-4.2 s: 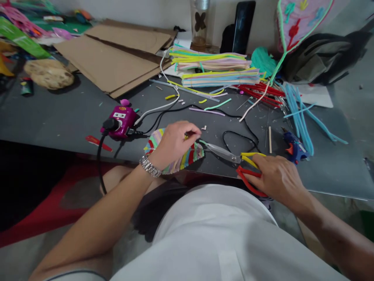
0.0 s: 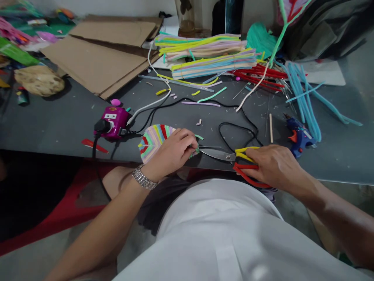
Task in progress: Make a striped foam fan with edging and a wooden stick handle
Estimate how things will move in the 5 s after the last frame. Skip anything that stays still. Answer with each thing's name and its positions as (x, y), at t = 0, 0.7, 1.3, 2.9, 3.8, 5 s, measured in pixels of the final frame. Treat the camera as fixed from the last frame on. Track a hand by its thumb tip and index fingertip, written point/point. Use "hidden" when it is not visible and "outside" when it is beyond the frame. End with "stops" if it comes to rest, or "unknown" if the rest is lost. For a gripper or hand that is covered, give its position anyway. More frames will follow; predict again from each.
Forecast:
striped leaf-shaped fan: (164, 141) (162, 141) (167, 146) (170, 148) (136, 128) (173, 148)
scissors with red and yellow handles: (234, 158) (233, 158) (245, 152) (340, 144) (345, 156) (345, 156)
left hand: (192, 147)/(195, 151) (192, 147)/(194, 152) (183, 145)/(185, 149) (160, 170)/(159, 152) (104, 117)/(117, 114) (181, 114)/(185, 114)
right hand: (241, 166)/(250, 162) (238, 166)/(247, 160) (246, 161)/(259, 161) (325, 149)/(320, 151) (205, 119)/(198, 116) (214, 167)/(217, 162)

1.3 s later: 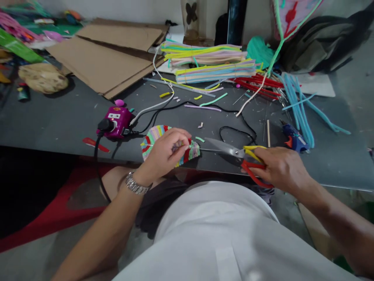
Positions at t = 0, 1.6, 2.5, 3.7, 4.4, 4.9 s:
striped leaf-shaped fan: (169, 147) (171, 149) (141, 129) (177, 148) (191, 142) (189, 143)
scissors with red and yellow handles: (243, 155) (330, 150) (335, 161) stops
left hand: (186, 147)/(187, 150) (160, 171)/(161, 153) (113, 116)/(123, 114) (188, 117)/(190, 117) (117, 130)/(136, 136) (205, 175)/(200, 175)
right hand: (245, 163)/(257, 163) (317, 154)/(313, 155) (206, 122)/(199, 119) (215, 168)/(218, 163) (204, 161)/(213, 162) (210, 167)/(211, 172)

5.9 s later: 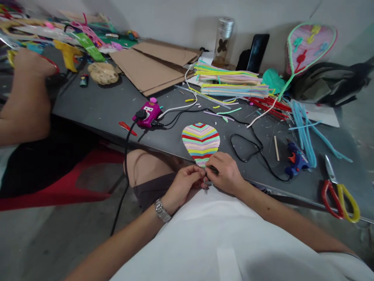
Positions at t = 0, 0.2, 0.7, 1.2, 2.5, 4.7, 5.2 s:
striped leaf-shaped fan: (201, 143) (201, 143) (201, 142) (196, 143) (200, 131) (213, 129) (222, 112)
left hand: (208, 172)/(203, 176) (208, 173)/(202, 176) (207, 172)/(201, 174) (208, 172)/(201, 175) (209, 156)/(204, 152) (220, 136)/(210, 129) (223, 105)/(217, 103)
right hand: (207, 167)/(207, 170) (206, 166)/(206, 171) (208, 166)/(209, 169) (207, 165)/(207, 170) (210, 176)/(213, 174) unknown

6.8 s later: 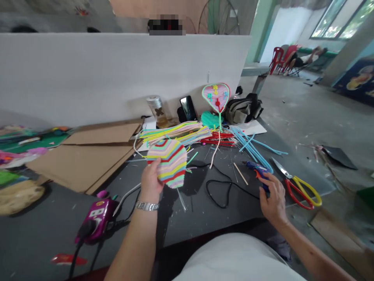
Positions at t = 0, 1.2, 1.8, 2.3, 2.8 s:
striped leaf-shaped fan: (168, 162) (182, 167) (187, 168) stops
left hand: (163, 157)/(163, 154) (172, 159)/(180, 158) (168, 156)/(179, 154) (172, 158)/(181, 156) (176, 161)/(182, 159)

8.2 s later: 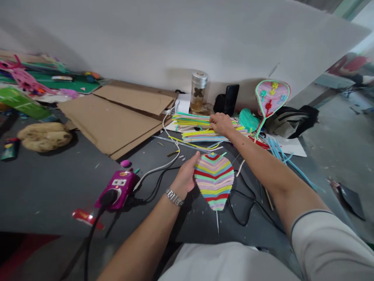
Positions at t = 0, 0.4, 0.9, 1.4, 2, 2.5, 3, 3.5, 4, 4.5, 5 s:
left hand: (204, 151)/(212, 155) (203, 152)/(210, 157) (204, 152)/(211, 157) (204, 152)/(211, 156) (204, 153)/(211, 156) (203, 152)/(209, 155) (210, 159)/(210, 157) stops
right hand: (213, 124)/(211, 123) (212, 125)/(209, 124) (242, 128)/(238, 129) (230, 139)/(226, 139) (253, 145)/(250, 146) (260, 145)/(257, 144) (261, 144)/(258, 145) (249, 137)/(244, 136) (242, 138)/(239, 136) (243, 136)/(240, 134) (245, 132)/(247, 132)

